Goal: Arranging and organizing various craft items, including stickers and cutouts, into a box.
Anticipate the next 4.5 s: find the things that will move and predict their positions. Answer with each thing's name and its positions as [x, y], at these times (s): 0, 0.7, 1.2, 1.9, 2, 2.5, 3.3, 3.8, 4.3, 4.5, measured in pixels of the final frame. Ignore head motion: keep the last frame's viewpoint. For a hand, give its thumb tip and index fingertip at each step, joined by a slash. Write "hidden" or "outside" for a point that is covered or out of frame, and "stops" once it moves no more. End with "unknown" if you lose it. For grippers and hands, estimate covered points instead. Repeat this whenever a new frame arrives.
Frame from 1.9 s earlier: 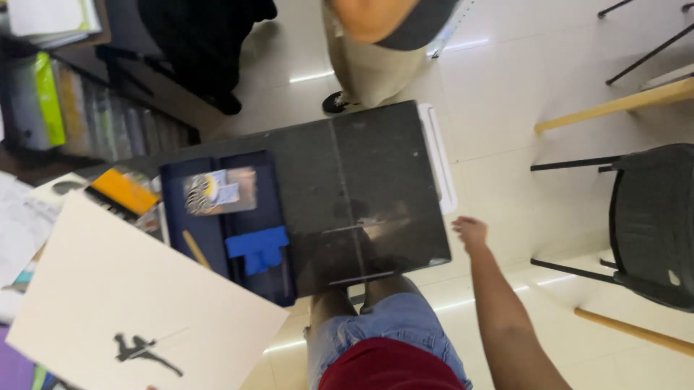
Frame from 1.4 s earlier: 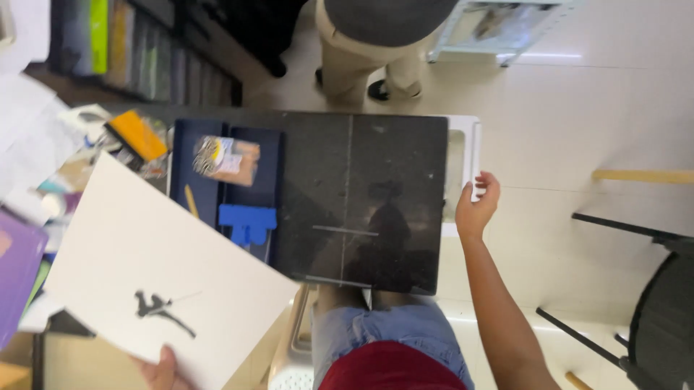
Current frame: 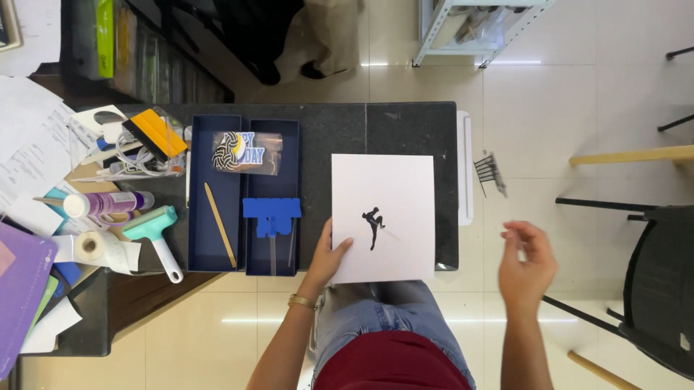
black volleyball player cutout: [374, 224] [369, 216] [369, 216] [369, 216] [369, 216] [369, 216] [405, 180] [406, 180] [375, 187] [362, 199]
black volleyball net cutout: [489, 172] [373, 167] stops
left hand: [349, 237]/[333, 213] [361, 214]/[357, 209] [354, 210]/[347, 207] [348, 202]/[345, 199] [349, 201]/[344, 198] [350, 198]/[342, 191] [350, 201]/[342, 195] [357, 195]/[354, 174] [346, 195]/[348, 175] [333, 206]/[339, 185]
right hand: [510, 233]/[507, 224] [385, 239]/[387, 224] [398, 213]/[403, 216] [399, 201]/[402, 204] [400, 200]/[402, 203] [384, 227]/[389, 226] [421, 202]/[422, 203] [416, 190]/[420, 189] [386, 198]/[390, 195] [375, 209]/[379, 208]

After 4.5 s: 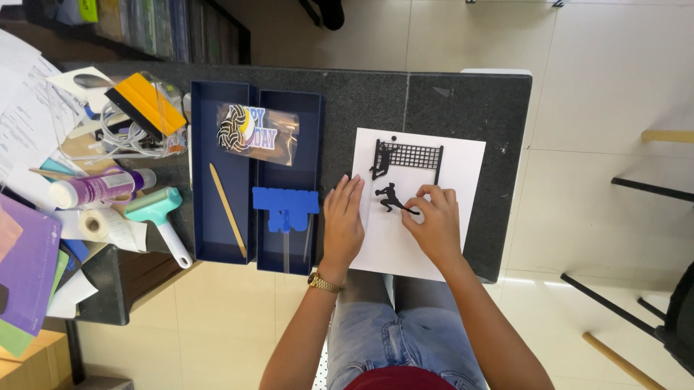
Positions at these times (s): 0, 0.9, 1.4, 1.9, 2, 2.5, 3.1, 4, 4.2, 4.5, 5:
black volleyball player cutout: [390, 198] [398, 207] [452, 203] [473, 171] [468, 167] stops
blue ADRIAN @14 cake topper: [285, 207] [285, 207] [289, 214] [336, 239] [349, 240] [392, 236] [410, 245] [411, 243] [413, 242] stops
left hand: [355, 204]/[364, 181] [312, 230]/[295, 226] [287, 254]/[280, 255] [331, 286]/[349, 283] [342, 289]/[361, 285] [389, 297]/[403, 285] [402, 308]/[417, 289] [407, 305]/[419, 287] [405, 307]/[419, 288] [407, 308]/[421, 289] [413, 309]/[425, 286]
right hand: [405, 210]/[409, 209] [409, 220]/[413, 219] [458, 221]/[463, 220] [479, 187]/[484, 186] [476, 182]/[479, 178] [411, 251]/[403, 242] [420, 261]/[420, 260] [423, 261]/[424, 258] [424, 262]/[425, 262] [424, 260]/[422, 260] [430, 257]/[426, 250]

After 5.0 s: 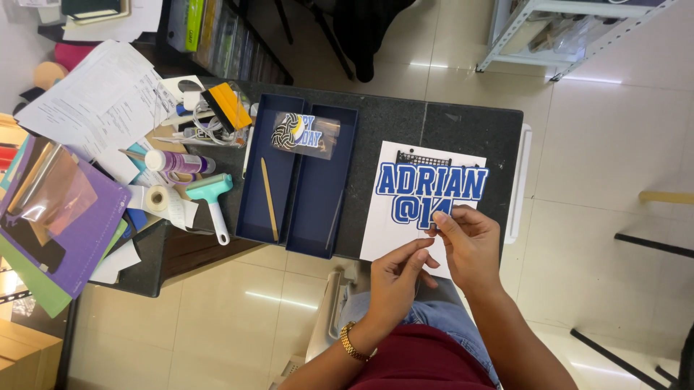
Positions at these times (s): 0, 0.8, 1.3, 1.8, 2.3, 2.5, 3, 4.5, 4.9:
blue ADRIAN @14 cake topper: [429, 192] [435, 192] [462, 345] [440, 324] [442, 274] [446, 267] [446, 271] [464, 277] [469, 328]
left hand: [424, 251]/[433, 239] [435, 230]/[431, 223] [401, 287]/[374, 193] [427, 291]/[430, 286] [413, 250]/[414, 241] [424, 259]/[426, 250] [428, 265]/[421, 259] [368, 256]/[345, 264] [362, 326]/[399, 346]
right hand: [439, 215]/[436, 210] [435, 217]/[434, 208] [442, 298]/[465, 290] [498, 267]/[527, 261] [490, 300]/[451, 234] [437, 262]/[437, 236] [431, 260]/[437, 267] [456, 271]/[464, 253] [439, 317]/[444, 337]

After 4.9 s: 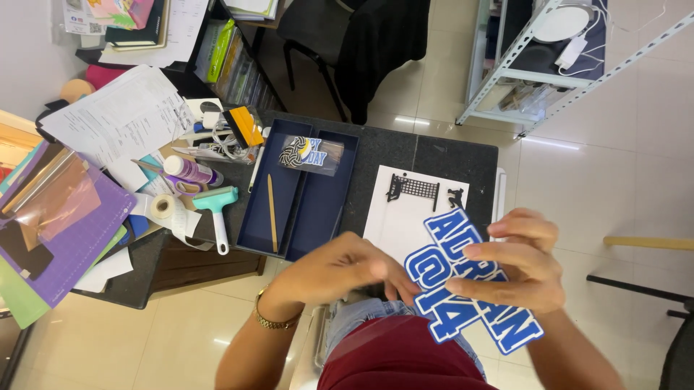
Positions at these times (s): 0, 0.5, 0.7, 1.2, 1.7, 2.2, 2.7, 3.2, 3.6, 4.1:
blue ADRIAN @14 cake topper: [468, 282] [438, 188] [441, 189] [445, 188] [438, 197] [440, 201] [438, 203] [437, 202] [444, 188] [414, 102]
left hand: [385, 261]/[411, 293] [429, 240]/[435, 232] [438, 242]/[440, 231] [441, 243]/[443, 230] [433, 237]/[437, 234] [433, 241]/[439, 244] [432, 244]/[438, 249] [430, 242]/[436, 243] [436, 246]/[441, 232] [417, 175]/[420, 166]
right hand: [442, 276]/[448, 290] [489, 218]/[468, 186] [425, 219]/[431, 212] [423, 202]/[428, 201] [423, 208]/[427, 195] [430, 219]/[442, 187] [432, 224]/[444, 187] [432, 213]/[442, 189] [437, 195]/[440, 182] [445, 179]/[431, 168]

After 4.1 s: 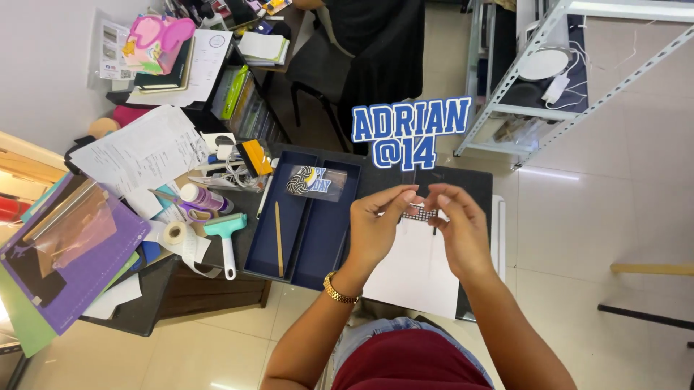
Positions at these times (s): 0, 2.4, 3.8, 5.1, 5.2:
blue ADRIAN @14 cake topper: [410, 130] [388, 166] [381, 207] [387, 215] [386, 215]
left hand: [416, 194]/[418, 185] [411, 211]/[415, 205] [394, 225]/[392, 226] [392, 218]/[387, 219] [391, 216]/[382, 215]
right hand: [442, 198]/[429, 188] outside/[519, 375] [418, 238]/[422, 231] [418, 243]/[422, 237] [415, 243]/[422, 237]

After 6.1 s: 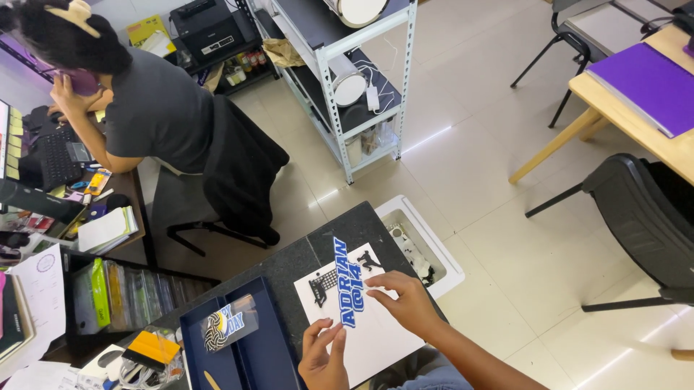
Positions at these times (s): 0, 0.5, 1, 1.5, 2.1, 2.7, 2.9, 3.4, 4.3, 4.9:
blue ADRIAN @14 cake topper: [348, 282] [351, 280] [355, 282] [348, 290] [348, 288] [338, 295] [337, 295] [296, 270] [324, 268] [308, 271]
left hand: [343, 329]/[343, 326] [319, 329]/[343, 335] [325, 330]/[345, 335] [327, 330]/[343, 332] [324, 326]/[334, 321] [333, 328]/[309, 310] [319, 324]/[303, 306] [304, 299]/[302, 285] [341, 290]/[338, 293] [326, 290]/[324, 294]
right hand: [368, 292]/[365, 285] [364, 299]/[361, 292] [367, 295]/[364, 288] [361, 303]/[356, 295] [361, 300]/[355, 293] [352, 306]/[346, 301] [350, 308]/[344, 299] [338, 305]/[335, 287] [342, 297]/[339, 299] [336, 301]/[331, 295]

